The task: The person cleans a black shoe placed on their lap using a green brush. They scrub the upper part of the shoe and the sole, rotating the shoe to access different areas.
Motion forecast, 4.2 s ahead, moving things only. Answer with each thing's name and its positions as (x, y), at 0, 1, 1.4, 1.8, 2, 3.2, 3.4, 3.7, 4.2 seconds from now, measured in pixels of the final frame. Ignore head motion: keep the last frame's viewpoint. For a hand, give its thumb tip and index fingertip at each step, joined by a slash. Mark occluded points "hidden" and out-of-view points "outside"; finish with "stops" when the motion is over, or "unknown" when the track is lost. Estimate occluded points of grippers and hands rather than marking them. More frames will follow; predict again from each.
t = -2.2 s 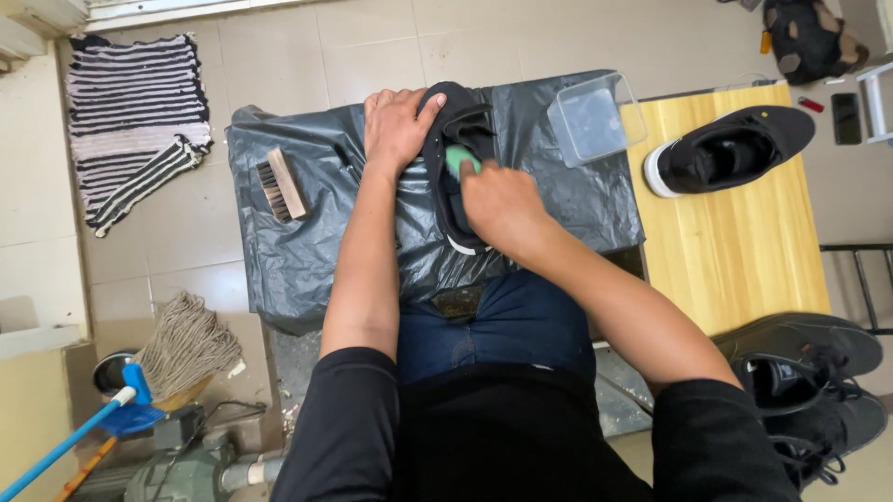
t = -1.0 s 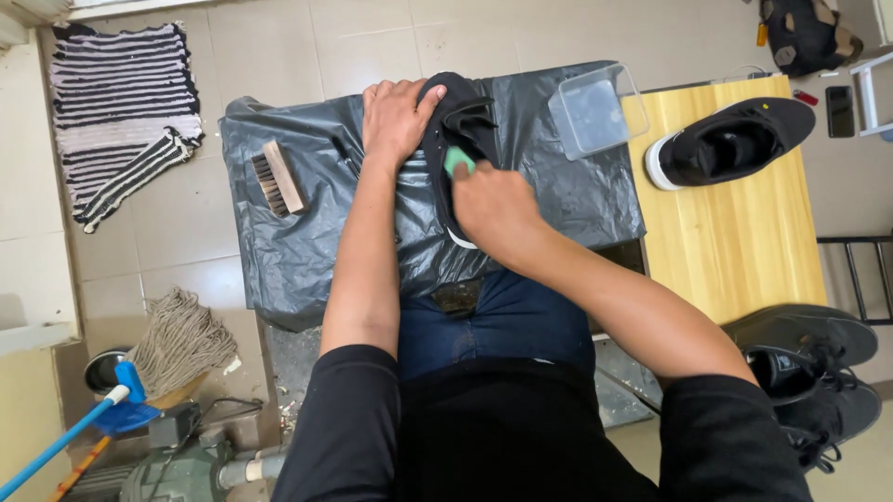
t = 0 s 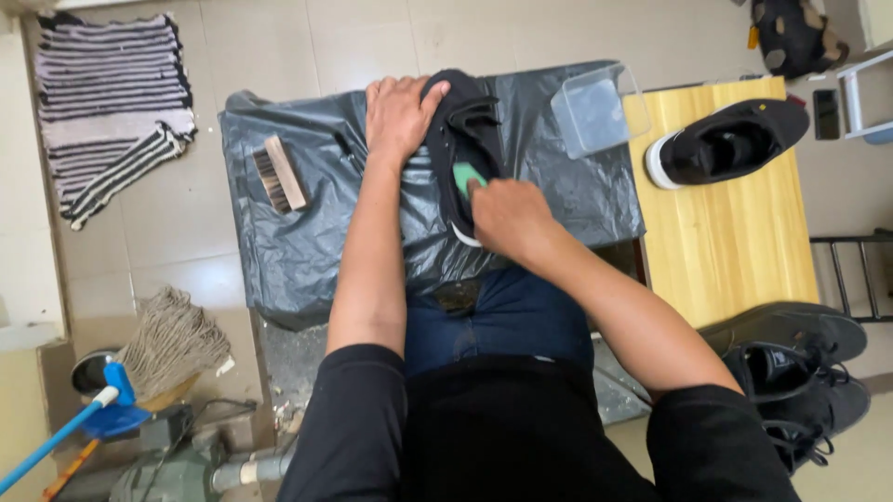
green scrub brush with white bristles: (473, 181) (466, 144) (475, 185) (469, 143) (461, 133) (472, 144) (480, 156) (490, 208) (494, 114)
left hand: (446, 87)/(430, 81) (443, 86)/(428, 79) (444, 87)/(428, 80) (444, 88)/(428, 84) (443, 89)/(426, 82) (446, 89)/(433, 79) (447, 91)/(433, 79) (444, 87)/(431, 77) (462, 186)/(456, 160)
right hand: (487, 210)/(480, 192) (467, 168)/(464, 155) (497, 198)/(494, 201) (479, 165)/(479, 167) (470, 155)/(464, 131) (479, 164)/(475, 157) (482, 180)/(484, 168) (509, 212)/(490, 201) (478, 159)/(501, 115)

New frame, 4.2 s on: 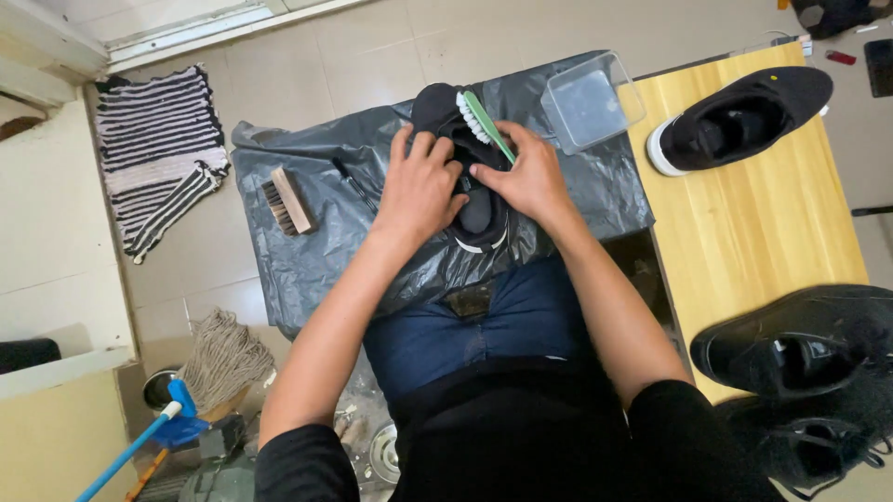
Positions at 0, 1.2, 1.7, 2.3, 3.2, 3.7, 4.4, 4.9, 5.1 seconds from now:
green scrub brush with white bristles: (484, 125) (505, 124) (501, 130) (599, 100) (442, 117) (447, 125) (440, 136) (412, 98) (440, 139)
left hand: (461, 200)/(452, 175) (404, 97)/(408, 105) (436, 110)/(398, 90) (446, 105)/(428, 102) (419, 79)/(427, 85) (405, 87)/(420, 103) (400, 86)/(419, 102) (400, 101)/(419, 117) (409, 103)/(431, 107)
right hand: (473, 172)/(491, 125) (497, 157)/(499, 147) (489, 161)/(498, 142) (606, 119)/(604, 110) (461, 160)/(447, 113) (466, 164)/(448, 123) (465, 176)/(444, 136) (437, 141)/(417, 97) (466, 181)/(444, 141)

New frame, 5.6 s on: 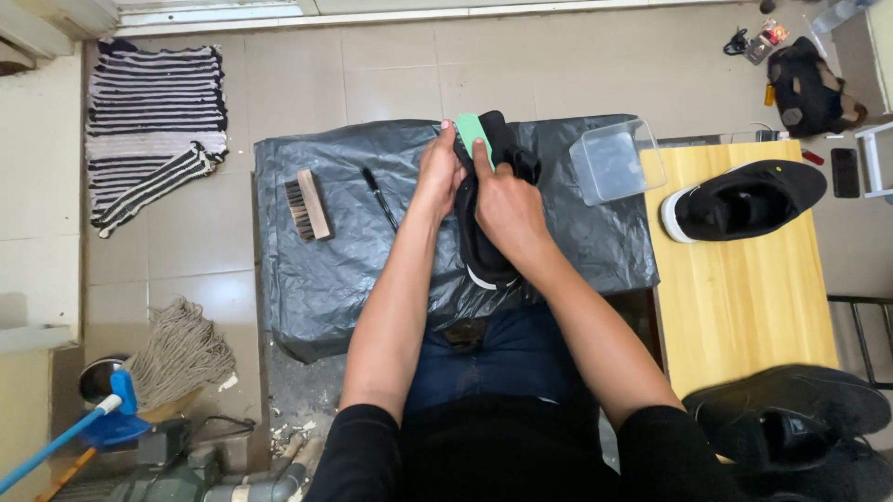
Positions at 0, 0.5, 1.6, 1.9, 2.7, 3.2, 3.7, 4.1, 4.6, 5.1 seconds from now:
green scrub brush with white bristles: (476, 141) (487, 117) (496, 147) (493, 158) (492, 161) (485, 173) (477, 172) (469, 133) (492, 141) (497, 182)
right hand: (490, 187)/(479, 143) (495, 164)/(490, 119) (505, 205)/(503, 154) (500, 200)/(499, 161) (504, 209)/(497, 164) (500, 219)/(489, 178) (493, 214)/(479, 177) (477, 177)/(471, 137) (501, 187)/(496, 145) (509, 224)/(502, 182)

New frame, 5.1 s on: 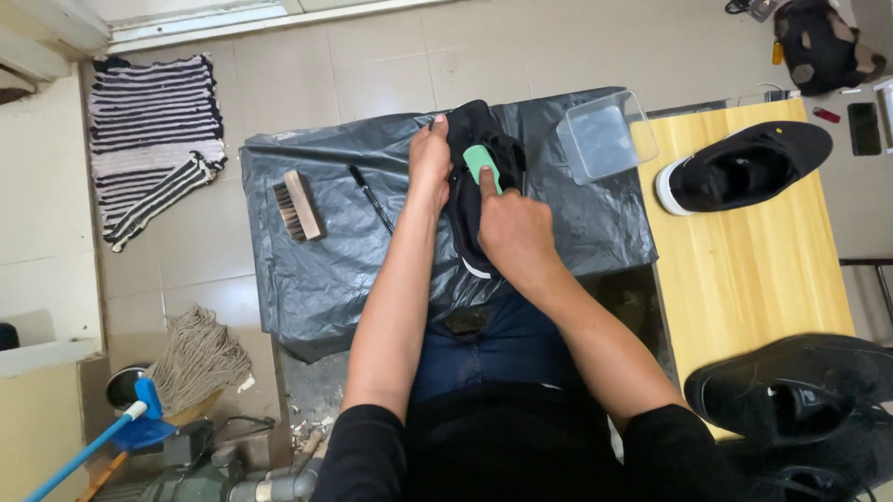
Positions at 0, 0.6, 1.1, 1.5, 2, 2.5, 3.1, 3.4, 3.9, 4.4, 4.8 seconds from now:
green scrub brush with white bristles: (483, 170) (489, 162) (484, 153) (477, 118) (472, 131) (491, 162) (482, 160) (476, 120) (484, 121) (479, 135) (488, 165)
right hand: (498, 212)/(488, 170) (500, 207)/(495, 165) (494, 196)/(490, 159) (463, 161)/(483, 123) (478, 184)/(479, 138) (495, 205)/(498, 165) (491, 206)/(487, 162) (483, 166)/(483, 124) (488, 174)/(489, 126) (490, 194)/(488, 144) (497, 212)/(495, 171)

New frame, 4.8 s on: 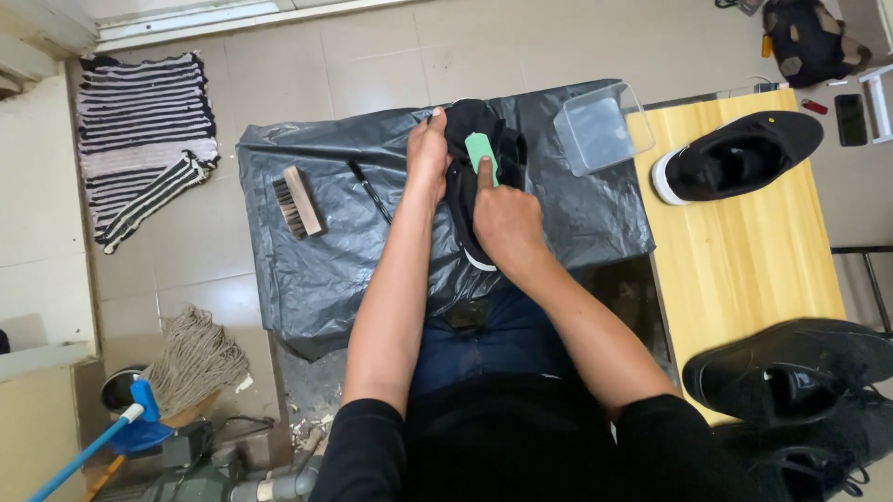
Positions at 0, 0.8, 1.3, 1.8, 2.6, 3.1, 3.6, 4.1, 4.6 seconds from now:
black sneaker with white sole: (483, 184) (487, 182) (481, 180) (480, 179) (478, 176) (483, 171) (486, 173) (482, 165) (482, 162)
green scrub brush with white bristles: (483, 158) (481, 133) (478, 151) (474, 158) (482, 173) (480, 195) (465, 161) (472, 190) (463, 164)
left hand: (440, 108)/(451, 114) (443, 104)/(451, 112) (438, 103)/(446, 111) (434, 99)/(449, 109) (470, 181)/(424, 151) (460, 174)/(449, 147) (445, 175)/(447, 154) (444, 171)/(441, 146) (442, 165)/(448, 150)
right hand: (493, 204)/(490, 164) (492, 181)/(489, 138) (491, 198)/(488, 156) (490, 194)/(480, 161) (504, 208)/(500, 187) (477, 215)/(483, 217) (461, 178)/(472, 174) (493, 207)/(494, 215) (472, 183)/(473, 179)

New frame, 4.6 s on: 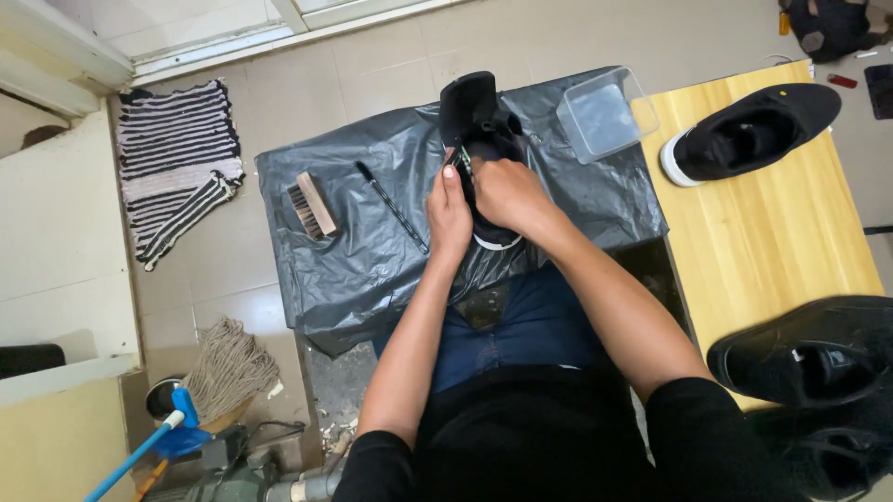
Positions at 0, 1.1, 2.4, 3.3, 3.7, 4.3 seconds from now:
green scrub brush with white bristles: (467, 163) (458, 159) (472, 154) (479, 163) (479, 162) (498, 183)
left hand: (447, 165)/(453, 151) (436, 161)/(444, 151) (509, 236)/(444, 187) (519, 231)/(458, 190) (519, 226)/(459, 190) (518, 222)/(461, 190)
right hand: (477, 181)/(478, 178) (464, 184)/(473, 182) (479, 182)/(478, 157) (483, 185)/(489, 176) (489, 190)/(493, 167) (534, 232)/(520, 195)

